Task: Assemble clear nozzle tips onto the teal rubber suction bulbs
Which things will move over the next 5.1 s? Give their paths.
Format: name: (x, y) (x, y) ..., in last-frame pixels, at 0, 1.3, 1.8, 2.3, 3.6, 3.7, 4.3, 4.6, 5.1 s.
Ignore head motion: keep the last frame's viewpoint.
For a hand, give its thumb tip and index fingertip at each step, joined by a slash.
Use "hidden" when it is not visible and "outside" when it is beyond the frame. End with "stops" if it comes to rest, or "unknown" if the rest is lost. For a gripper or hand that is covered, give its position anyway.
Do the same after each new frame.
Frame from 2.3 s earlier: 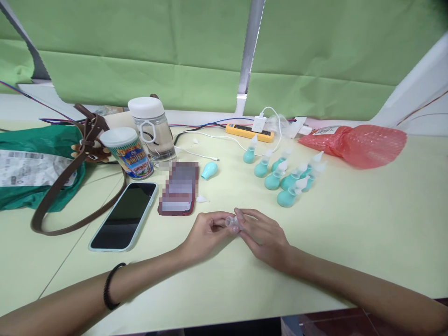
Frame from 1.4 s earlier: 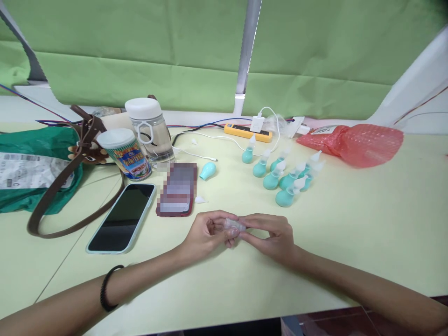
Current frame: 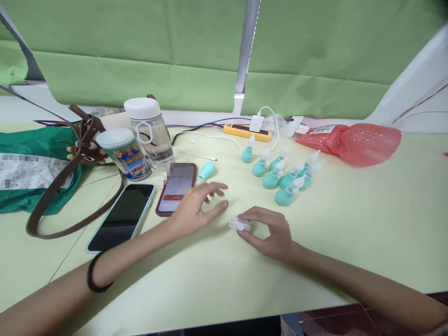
teal rubber bulb: (207, 171) (219, 218) (221, 228) (221, 231) (214, 232) (212, 230) (217, 234) stops
clear plastic connector tube: (239, 224) (243, 220) (240, 229) (239, 233) (237, 230) (235, 227) (237, 231) (238, 233) (235, 234)
translucent nozzle tip: (200, 199) (200, 199) (200, 199) (200, 199) (235, 198) (249, 202) (250, 228) (250, 231) (248, 232)
left hand: (226, 203)/(228, 191) (231, 225)/(232, 212) (239, 240)/(234, 228) (241, 244)/(236, 231) (233, 235)/(229, 231) (231, 232)/(228, 229) (239, 241)/(239, 230) (240, 243)/(240, 234) (239, 243)/(238, 236)
right hand: (242, 230)/(238, 222) (246, 229)/(246, 220) (253, 237)/(242, 239) (243, 238)/(240, 241) (239, 203)/(238, 199) (254, 210)/(251, 204) (260, 233)/(252, 234) (260, 234)/(257, 240) (258, 237)/(249, 238)

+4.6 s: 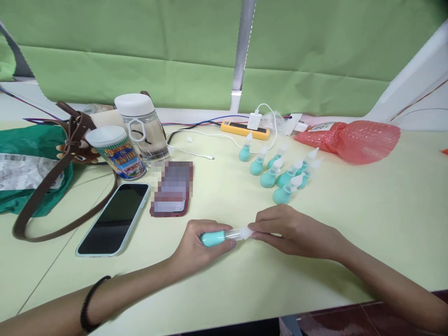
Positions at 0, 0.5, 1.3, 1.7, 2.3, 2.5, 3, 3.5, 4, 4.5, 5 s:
teal rubber bulb: (212, 238) (210, 239) (212, 236) (234, 176) (242, 166) stops
clear plastic connector tube: (233, 234) (231, 235) (230, 232) (242, 162) (246, 153) stops
translucent nozzle tip: (246, 232) (243, 233) (242, 230) (247, 149) (248, 143) stops
teal rubber bulb: (256, 167) (256, 167) (256, 167) (256, 167) (256, 167) (256, 167) (256, 167) (246, 196) (217, 235) (213, 229) (220, 231)
translucent nozzle tip: (265, 150) (265, 150) (265, 150) hidden hidden hidden hidden (276, 176) (240, 224) (236, 213) (234, 205)
clear plastic connector tube: (261, 158) (261, 158) (261, 158) hidden hidden hidden hidden (263, 186) (230, 228) (230, 218) (220, 214)
left hand: (236, 244)/(236, 235) (234, 244)/(234, 237) (235, 244)/(236, 230) (225, 229)/(219, 197) (221, 233)/(227, 218) (221, 234)/(227, 221) (223, 231)/(228, 225) (217, 233)/(216, 211) (234, 237)/(232, 234) (226, 230)/(230, 222) (229, 231)/(216, 213)
right hand: (256, 235)/(253, 241) (254, 238)/(245, 240) (252, 236)/(244, 236) (248, 154)/(249, 159) (250, 141)/(252, 142) (249, 140)/(252, 142) (261, 155)/(262, 150) (265, 185)/(269, 173) (241, 208)/(242, 228) (233, 201)/(242, 211) (235, 229)/(237, 222)

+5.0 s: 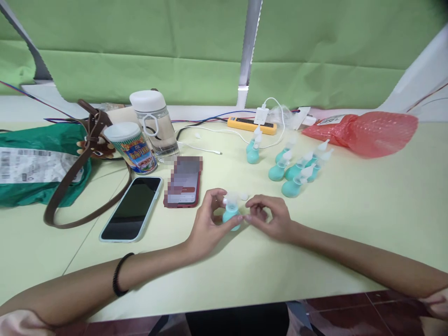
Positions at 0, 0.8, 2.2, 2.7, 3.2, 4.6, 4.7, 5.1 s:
teal rubber bulb: (232, 218) (255, 217) (254, 220) (253, 220) (254, 218) (254, 220) (254, 220) (256, 217)
left hand: (241, 217)/(228, 201) (240, 215)/(238, 212) (230, 214)/(234, 210) (232, 213)/(233, 215) (235, 215)/(236, 206) (231, 222)/(234, 214) (230, 218)/(234, 211) (230, 210)/(233, 211)
right hand: (246, 217)/(248, 209) (251, 207)/(248, 216) (249, 209)/(256, 221) (248, 213)/(246, 221) (249, 206)/(254, 220) (247, 209)/(259, 219) (248, 210)/(260, 220) (249, 207)/(253, 218)

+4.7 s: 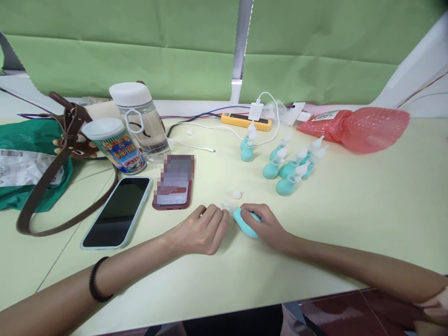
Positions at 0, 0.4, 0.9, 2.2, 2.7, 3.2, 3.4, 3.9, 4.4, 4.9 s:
teal rubber bulb: (246, 222) (249, 219) (252, 214) (242, 228) (241, 234) (250, 210) (255, 184) (221, 163) stops
clear plastic connector tube: (230, 207) (232, 205) (240, 197) (225, 225) (221, 227) (214, 203) (221, 209) (220, 209) (219, 210) (225, 205)
teal bulb with clear nozzle: (287, 171) (287, 171) (287, 171) (287, 171) (287, 171) (287, 171) (287, 171) (287, 171) (287, 171) (299, 179)
left hand: (222, 221)/(226, 213) (221, 212)/(224, 214) (223, 213)/(224, 215) (226, 211)/(216, 233) (226, 206)/(215, 228) (224, 206)/(217, 202) (221, 211)/(226, 206) (224, 215)/(226, 206) (222, 213)/(223, 208) (220, 211)/(215, 217)
right hand: (241, 212)/(253, 222) (241, 209)/(246, 221) (252, 202)/(249, 214) (231, 237)/(229, 231) (235, 240)/(234, 242) (246, 213)/(245, 204) (254, 186)/(254, 177) (221, 162)/(219, 156) (254, 146)/(256, 135) (282, 168)/(278, 156)

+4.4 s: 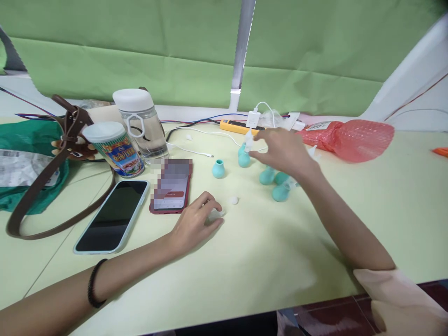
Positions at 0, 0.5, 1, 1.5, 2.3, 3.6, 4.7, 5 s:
clear plastic connector tube: (216, 215) (222, 210) stops
teal rubber bulb: (267, 176) (269, 177) (244, 171) (207, 219) (207, 220) (205, 223) (220, 223) (217, 219)
clear plastic connector tube: (273, 167) (272, 166) (271, 165) (224, 206) (225, 211) (215, 213) (222, 195) (208, 193)
teal bulb with clear nozzle: (281, 177) (293, 186) (307, 197) (292, 197) stops
left hand: (219, 218)/(219, 213) (216, 216)/(211, 222) (219, 225)/(211, 211) (216, 217)/(220, 209) (221, 219)/(219, 215) (220, 220)/(210, 229) (228, 229)/(229, 216) (223, 223)/(223, 209)
right hand: (251, 153)/(253, 143) (277, 175)/(273, 163) (262, 173)/(257, 168) (209, 202)/(223, 210) (220, 186)/(226, 191) (210, 203)/(226, 209) (212, 177)/(232, 189) (205, 179)/(218, 193)

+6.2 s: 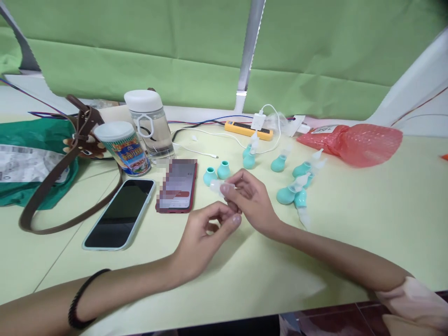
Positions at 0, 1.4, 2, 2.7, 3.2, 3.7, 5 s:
clear plastic connector tube: (219, 188) (233, 214) (234, 212) (242, 180) (248, 183) (253, 187) hidden
teal bulb with clear nozzle: (286, 195) (286, 195) (286, 195) (286, 195) (286, 195) (286, 196) (220, 229)
left hand: (238, 220)/(236, 227) (231, 218)/(234, 222) (230, 215)/(232, 224) (219, 210)/(222, 215) (221, 213)/(226, 213) (223, 217)/(225, 215) (236, 232)/(233, 233)
right hand: (220, 190)/(229, 190) (236, 219)/(243, 222) (238, 210)/(241, 218) (243, 184)/(241, 178) (245, 187)/(241, 181) (293, 187)/(305, 181) (240, 184)/(251, 192)

